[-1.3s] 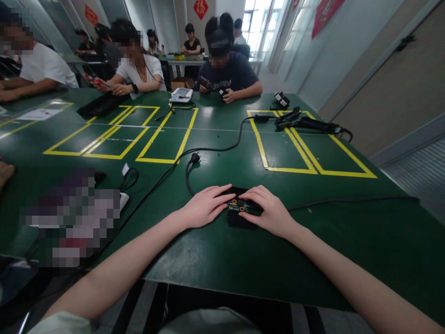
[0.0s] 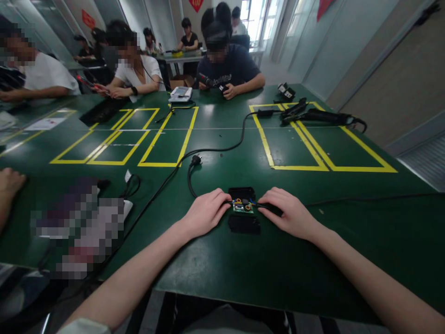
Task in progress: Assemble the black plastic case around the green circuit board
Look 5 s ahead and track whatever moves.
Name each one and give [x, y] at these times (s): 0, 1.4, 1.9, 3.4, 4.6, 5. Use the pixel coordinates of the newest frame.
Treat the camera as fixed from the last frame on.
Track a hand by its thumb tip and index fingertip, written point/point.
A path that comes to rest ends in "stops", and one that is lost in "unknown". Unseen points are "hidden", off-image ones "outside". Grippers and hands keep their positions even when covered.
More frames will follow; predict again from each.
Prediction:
green circuit board with power cord: [243, 206] [247, 216] [247, 216] [247, 221] stops
black plastic case top half: [241, 193] [241, 193] [241, 193] [242, 197] [247, 209] [248, 210]
left hand: [228, 204]/[230, 203] [224, 213]/[224, 216] [224, 215]/[224, 217] [231, 224]/[234, 202] [229, 226]/[243, 200] [231, 226]/[242, 202]
right hand: [260, 207]/[258, 207] [254, 208]/[258, 218] [254, 210]/[257, 217] [254, 208]/[248, 200] [254, 214]/[253, 209] [255, 213]/[253, 211]

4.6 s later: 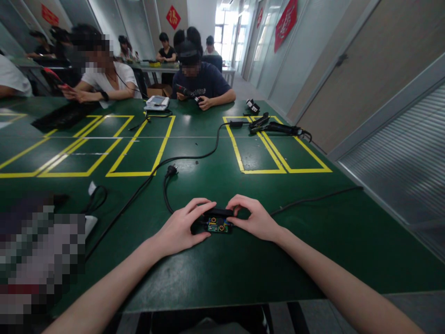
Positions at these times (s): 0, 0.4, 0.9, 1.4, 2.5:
black plastic case top half: [218, 212] [219, 213] [218, 222] [222, 220] [217, 215]
left hand: [205, 232]/[217, 205] [207, 233]/[216, 207] [207, 231]/[208, 223] [220, 230]/[223, 214] [220, 221]/[219, 213]
right hand: [227, 217]/[226, 213] [228, 217]/[227, 215] [227, 232]/[226, 221] [224, 229]/[225, 220] [222, 225]/[215, 209]

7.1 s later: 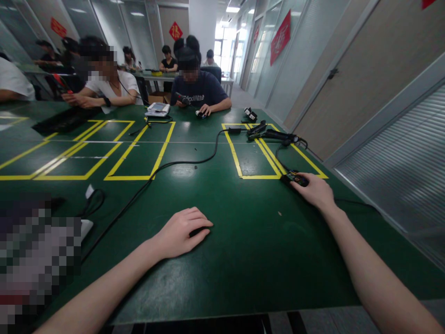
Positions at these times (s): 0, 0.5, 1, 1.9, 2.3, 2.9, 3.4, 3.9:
green circuit board with power cord: [280, 197] [233, 233] [232, 229] [227, 211] [225, 224] [225, 221] [224, 219] [221, 212]
black plastic case bottom half: [271, 213] [213, 272] [194, 314] [223, 250] [223, 250] [223, 252] [222, 236] [222, 224]
black plastic case top half: [282, 199] [216, 235] [209, 284] [215, 211] [216, 199] [218, 203] [218, 205] [217, 198]
left hand: [209, 230]/[214, 229] [221, 254]/[222, 227] [222, 314]/[225, 260] [213, 239]/[218, 223] [215, 245]/[222, 208] [218, 249]/[222, 214] [207, 220]/[216, 218] [204, 212]/[210, 209]

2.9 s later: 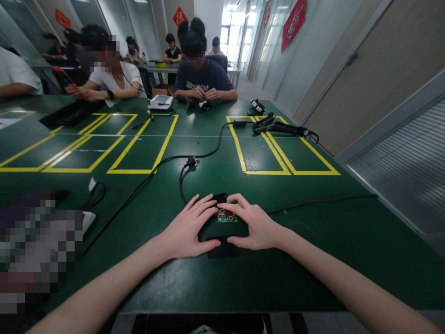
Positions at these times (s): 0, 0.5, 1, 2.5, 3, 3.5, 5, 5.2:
green circuit board with power cord: [227, 217] [226, 215] [223, 207] [223, 214] [224, 215] [224, 215] hidden hidden
black plastic case bottom half: [223, 249] [223, 232] [223, 221] stops
black plastic case top half: [220, 199] [220, 201] [219, 194] [219, 194] [219, 194] [219, 194] [223, 214] [222, 215]
left hand: [219, 244]/[224, 209] [209, 216]/[217, 214] [205, 207]/[211, 204] [207, 214]/[210, 213] [209, 216]/[213, 216] [213, 220]/[215, 214] [210, 225]/[217, 213] [211, 226]/[218, 211]
right hand: [227, 240]/[216, 207] [226, 223]/[217, 208] [227, 212]/[222, 197] [240, 210]/[239, 214] [237, 213]/[236, 215] [238, 212]/[234, 213] [235, 221]/[232, 220] [234, 222]/[227, 218]

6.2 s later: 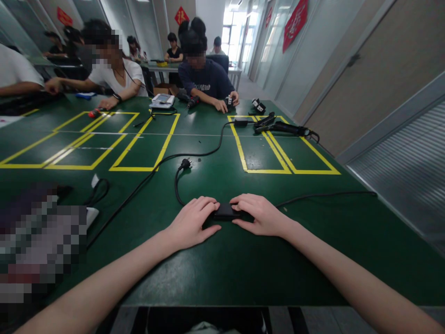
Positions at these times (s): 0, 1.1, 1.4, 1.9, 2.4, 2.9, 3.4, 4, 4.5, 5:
black plastic case bottom half: [224, 218] [231, 224] [237, 220] [229, 217] [228, 216] [232, 206] [331, 154] [321, 165] [310, 175] [310, 175]
black plastic case top half: [224, 211] [232, 217] [238, 214] [229, 212] [228, 208] [233, 199] [330, 148] [322, 161] [326, 167] [322, 166]
left hand: [218, 226]/[220, 211] [224, 226]/[228, 212] [220, 222]/[233, 213] [223, 221]/[221, 207] [219, 211]/[219, 203] [215, 211]/[217, 200] [215, 219]/[221, 211] [214, 222]/[219, 218] stops
right hand: [233, 220]/[233, 215] [231, 229]/[223, 204] [233, 219]/[226, 215] [229, 220]/[228, 210] [233, 221]/[223, 201] [236, 214]/[224, 198] [328, 154]/[323, 144] [312, 166]/[319, 160] [314, 168]/[319, 165] [325, 171]/[326, 168]

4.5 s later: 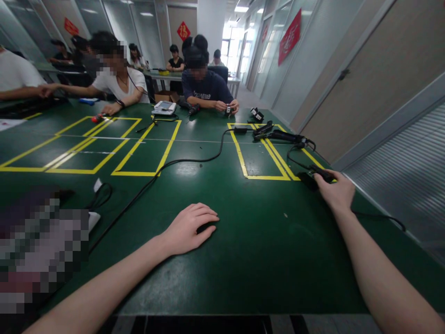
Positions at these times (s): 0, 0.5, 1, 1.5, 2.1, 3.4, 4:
green circuit board with power cord: hidden [313, 181] [319, 173] [313, 176] [233, 215] [221, 222] [223, 207]
black plastic case bottom half: [309, 182] [309, 182] [309, 182] [309, 182] [228, 226] [228, 219] [228, 219]
black plastic case top half: [323, 174] [319, 173] [325, 176] [323, 181] [232, 204] [222, 206] [221, 195]
left hand: [215, 227]/[220, 224] [215, 228]/[220, 226] [214, 228]/[220, 227] [215, 228]/[219, 228] [219, 229]/[218, 224] [217, 232]/[222, 214] [203, 208]/[206, 207]
right hand: [312, 175]/[316, 172] [322, 178]/[324, 176] [316, 174]/[332, 167] [309, 179]/[316, 179] [235, 222]/[233, 212] [225, 228]/[221, 216] [237, 205]/[241, 207]

